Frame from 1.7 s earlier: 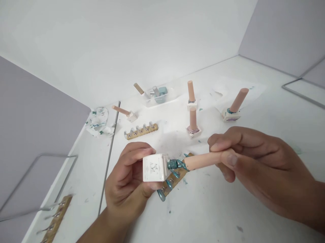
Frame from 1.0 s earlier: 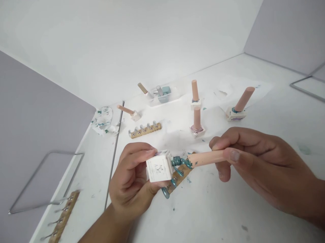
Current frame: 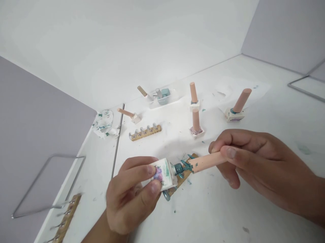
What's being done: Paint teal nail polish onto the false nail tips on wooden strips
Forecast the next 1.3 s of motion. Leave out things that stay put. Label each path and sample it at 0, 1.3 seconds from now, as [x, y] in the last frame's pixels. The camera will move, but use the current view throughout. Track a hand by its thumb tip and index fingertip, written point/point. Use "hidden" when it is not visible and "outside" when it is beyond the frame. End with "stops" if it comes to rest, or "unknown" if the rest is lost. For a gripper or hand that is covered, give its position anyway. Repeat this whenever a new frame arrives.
peach polish cap with brush: [209, 161] [209, 152]
right hand: [216, 148]/[216, 163] [212, 138]/[225, 161]

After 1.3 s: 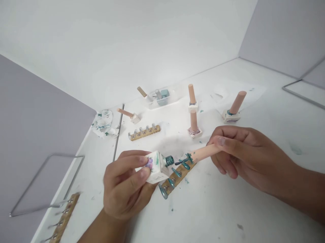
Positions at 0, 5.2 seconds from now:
white square teal polish bottle: [156, 167] [142, 159]
left hand: [151, 170]/[149, 175] [112, 180]/[96, 165]
right hand: [209, 138]/[221, 160] [216, 140]/[215, 146]

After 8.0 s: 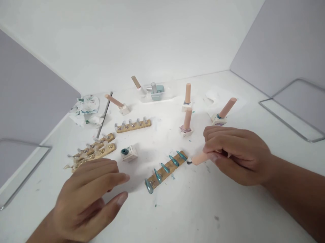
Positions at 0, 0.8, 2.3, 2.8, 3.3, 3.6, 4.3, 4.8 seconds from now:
peach polish cap with brush: [204, 157] [202, 150] [202, 153] [203, 154] [207, 158] [205, 154] [207, 151] [208, 153]
left hand: [118, 184]/[126, 184] [117, 184]/[125, 184] [112, 189]/[124, 188] [112, 189]/[124, 188] [112, 189]/[123, 186] [114, 188]/[127, 186] [115, 188]/[123, 186] [135, 192]/[115, 201]
right hand: [213, 151]/[214, 162] [213, 146]/[215, 158] [210, 146]/[209, 155] [212, 147]/[212, 156] [215, 151]/[214, 161] [215, 149]/[214, 160] [214, 137]/[210, 145] [216, 136]/[213, 144]

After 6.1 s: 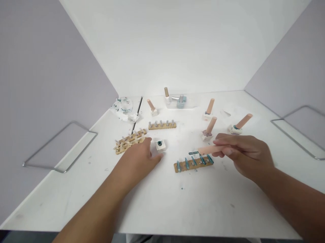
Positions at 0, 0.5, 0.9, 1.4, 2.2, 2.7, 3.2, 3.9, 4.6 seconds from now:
white square teal polish bottle: [160, 145] [160, 146] [167, 148] [170, 160] [174, 159] [181, 163] [186, 167] stops
peach polish cap with brush: [212, 149] [210, 148] [211, 153] [219, 154] [219, 159] [216, 161] [217, 167] [216, 168] [218, 164]
left hand: [159, 154]/[152, 146] [161, 152]/[155, 151] [167, 154]/[162, 149] [173, 172]/[164, 158] [182, 178]/[177, 152] [188, 186]/[188, 158] [190, 196]/[192, 163] [190, 195]/[193, 162] [186, 194]/[190, 162]
right hand: [219, 149]/[214, 143] [216, 149]/[213, 143] [215, 154]/[212, 149] [223, 156]/[227, 147] [224, 162]/[228, 150] [220, 163]/[224, 151] [223, 173]/[221, 162] [223, 172]/[219, 161] [224, 169]/[222, 157]

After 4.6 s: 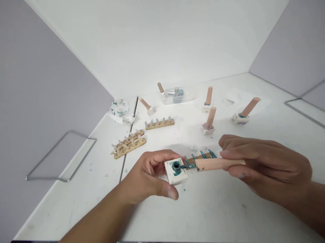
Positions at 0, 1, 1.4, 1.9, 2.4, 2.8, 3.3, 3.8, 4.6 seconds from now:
white square teal polish bottle: [176, 171] [158, 148] [160, 148] stops
peach polish cap with brush: [217, 163] [209, 159] [206, 153] [206, 159] [202, 159] [203, 156] [201, 160] [205, 164] [204, 172]
left hand: [181, 202]/[186, 162] [167, 161]/[160, 141] [168, 161]/[162, 143] stops
right hand: [226, 167]/[219, 155] [215, 160]/[213, 158] [212, 156]/[212, 158] [217, 161]/[212, 165] [213, 157]/[208, 161] [215, 156]/[207, 160] [215, 159]/[209, 166] [218, 164]/[210, 170] [217, 173]/[221, 184]

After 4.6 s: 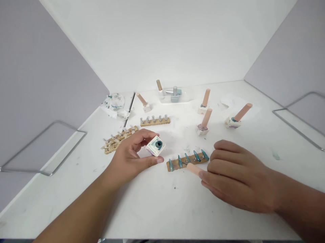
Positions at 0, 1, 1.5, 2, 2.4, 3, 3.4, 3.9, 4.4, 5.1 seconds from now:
peach polish cap with brush: [197, 171] [196, 177] [196, 178] [201, 184] [200, 156] [192, 164] [198, 179] [191, 161] [196, 179] [197, 182]
right hand: [208, 173]/[211, 183] [206, 179]/[213, 193] [203, 179]/[213, 196] [212, 183]/[222, 204] [212, 160]/[208, 164] [202, 168]/[198, 172] [211, 182]/[208, 189] [199, 164]/[196, 169] [206, 180]/[206, 190] [206, 180]/[205, 190]

